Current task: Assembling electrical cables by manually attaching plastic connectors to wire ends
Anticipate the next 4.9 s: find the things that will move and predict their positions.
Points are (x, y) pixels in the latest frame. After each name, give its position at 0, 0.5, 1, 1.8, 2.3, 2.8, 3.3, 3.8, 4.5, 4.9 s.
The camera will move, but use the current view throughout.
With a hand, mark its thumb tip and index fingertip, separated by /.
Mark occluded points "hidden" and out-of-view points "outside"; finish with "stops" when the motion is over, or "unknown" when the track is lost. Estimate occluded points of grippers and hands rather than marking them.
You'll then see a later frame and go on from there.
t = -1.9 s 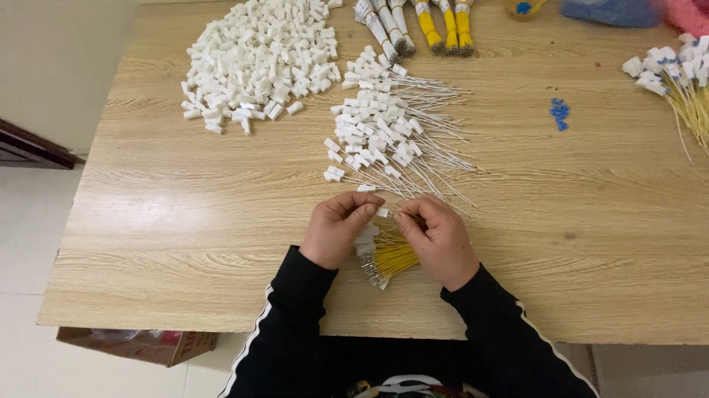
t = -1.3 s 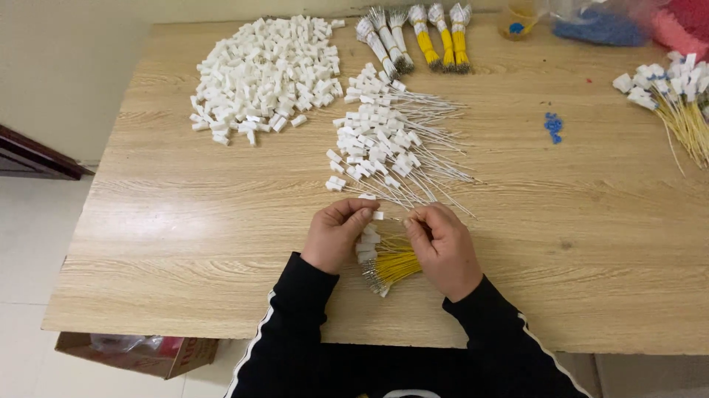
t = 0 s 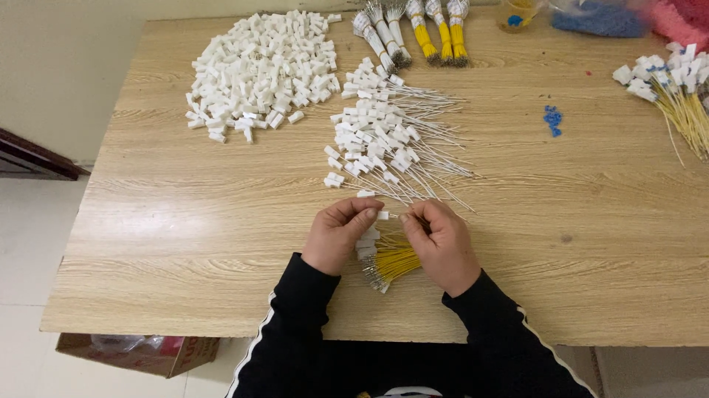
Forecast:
white connector with a white wire: (383, 214) (384, 216) (388, 216) (373, 219) (369, 218) (369, 218) hidden hidden hidden hidden
white connector with a white wire: (366, 193) (366, 193) (366, 193) (366, 193) (366, 193) (367, 192) (372, 206) (379, 210) (388, 213) (390, 216)
single yellow wire: (420, 221) (417, 221) (416, 222) (408, 230) hidden hidden hidden hidden hidden hidden
left hand: (377, 212)/(381, 204) (379, 212)/(382, 204) (382, 211)/(385, 204) (370, 215)/(374, 210) (339, 193)/(339, 176) (367, 199)/(364, 188) (371, 206)/(370, 196) (373, 209)/(378, 200) (380, 211)/(384, 202) (383, 215)/(386, 206)
right hand: (405, 215)/(408, 223) (399, 214)/(402, 222) (398, 215)/(403, 223) (425, 212)/(420, 198) (401, 215)/(399, 212) (410, 206)/(405, 210) (402, 209)/(400, 209) (400, 215)/(401, 214) stops

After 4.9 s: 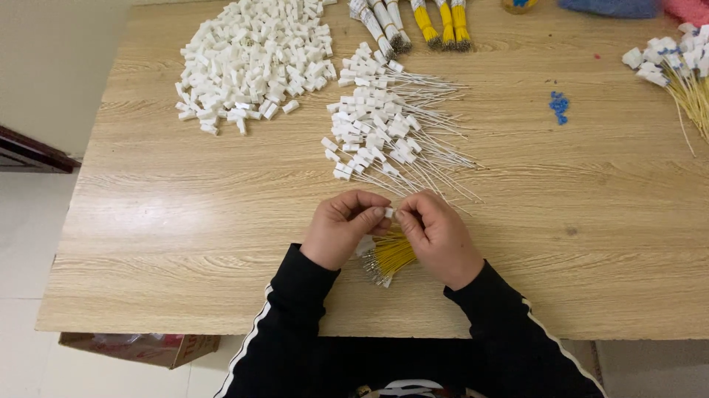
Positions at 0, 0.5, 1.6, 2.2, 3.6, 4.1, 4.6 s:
bundle of yellow wires: (393, 253) (393, 253) (429, 233) (414, 222) (419, 199) (378, 230) (365, 143)
thin rubber band: (443, 239) (443, 239) (449, 225) (455, 213) (621, 50) (487, 51) hidden
bunch of yellow and white cables with connectors: (367, 244) hidden hidden hidden hidden hidden (315, 175)
left hand: (381, 210)/(384, 201) (385, 224)/(379, 206) (406, 238)/(403, 229) (398, 235)/(398, 217) (408, 228)/(391, 216) (353, 253)/(356, 252) (376, 208)/(382, 206)
right hand: (400, 212)/(401, 216) (458, 197)/(454, 195) (447, 235)/(451, 233) (462, 217)/(463, 220) (588, 67)/(591, 73) (495, 47)/(494, 40) (459, 120)/(457, 115)

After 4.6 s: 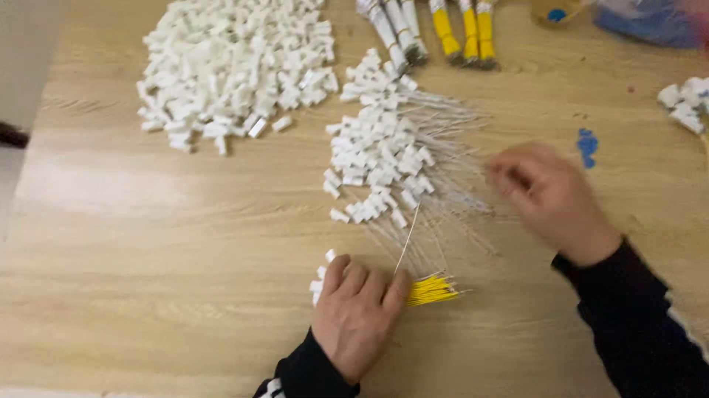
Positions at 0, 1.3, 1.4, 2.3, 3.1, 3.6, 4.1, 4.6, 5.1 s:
bundle of yellow wires: (415, 292) (423, 272) (424, 272) (386, 285) (380, 287) (386, 299) (389, 301) (395, 307) (402, 307)
pile of white wires with connectors: (393, 149) (403, 123) (401, 132) stops
bunch of yellow and white cables with connectors: (328, 279) (340, 265) (347, 258) (353, 260) (355, 256) (356, 256) (351, 253) (358, 248) (377, 257)
left hand: (391, 282)/(399, 281) (411, 271)/(411, 253) (415, 308)/(415, 252) (358, 318)/(339, 270) (341, 264)/(350, 252) (337, 267)/(339, 246) (333, 273)/(331, 263) (331, 259)/(330, 249) (368, 247)/(378, 235)
right hand: (494, 176)/(491, 169) (428, 184)/(426, 165) (423, 221)/(420, 206) (376, 314)/(367, 287) (386, 300)/(372, 282) (395, 306)/(372, 291) (402, 305)/(376, 292) (400, 319)/(378, 303) (376, 313)/(379, 310)

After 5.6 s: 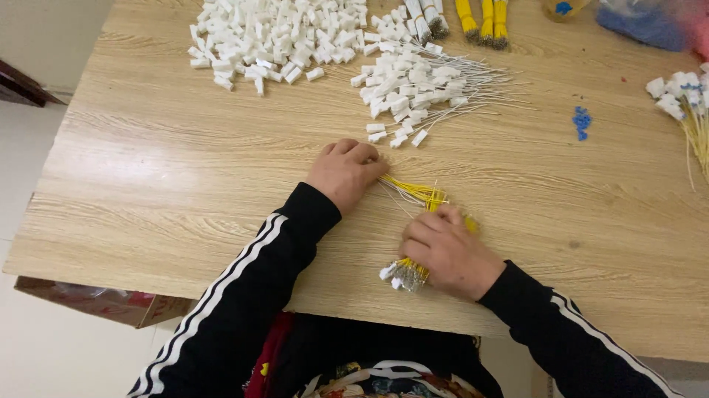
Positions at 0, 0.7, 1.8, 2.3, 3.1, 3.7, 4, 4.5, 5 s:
bundle of yellow wires: (432, 250) (638, 226) (465, 255) (472, 247) (463, 249) (470, 246) (485, 239) (551, 225) (515, 231)
bunch of yellow and white cables with connectors: (390, 180) (388, 186) (352, 186) stops
few yellow and white cables with connectors: (390, 275) outside (444, 202) (444, 192) (422, 203) (423, 206) (412, 203) (372, 189) (351, 210)
left hand: (377, 177)/(382, 170) (392, 204)/(393, 173) (437, 197)/(434, 180) (421, 183)/(421, 168) (446, 210)/(440, 193) (425, 217)/(431, 195) (412, 209)/(419, 193) (371, 189)/(376, 180) (343, 207)/(349, 189)
right hand: (420, 252)/(409, 255) (678, 190)/(663, 183) (439, 217)/(433, 241) (453, 207)/(446, 231) (438, 224)/(438, 229) (447, 210)/(441, 223) (470, 199)/(465, 210) (541, 188)/(530, 192) (498, 192)/(494, 223)

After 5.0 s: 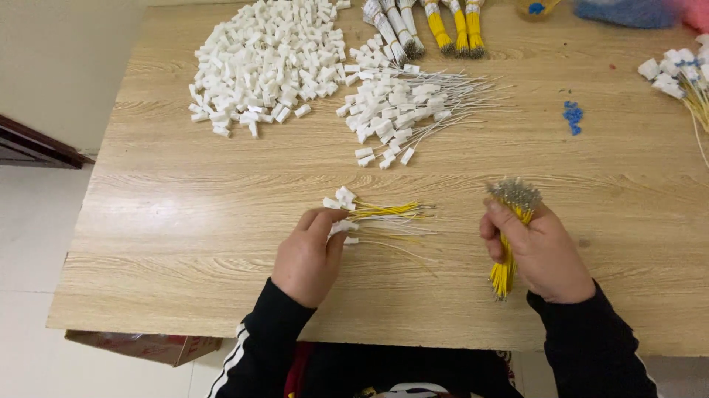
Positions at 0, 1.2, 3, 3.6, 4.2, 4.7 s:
bundle of yellow wires: (507, 238) (478, 215) (499, 201) (499, 201) (517, 210) (534, 219)
few yellow and white cables with connectors: (350, 233) (199, 217) (199, 217) (198, 232) (205, 225) (205, 225)
left hand: (339, 233)/(343, 214) (408, 175)/(399, 168) (357, 190)/(346, 156) (265, 254)/(213, 231) (278, 241)/(243, 209) (519, 266)/(524, 188)
right hand: (487, 200)/(488, 231) (450, 182)/(455, 196) unknown

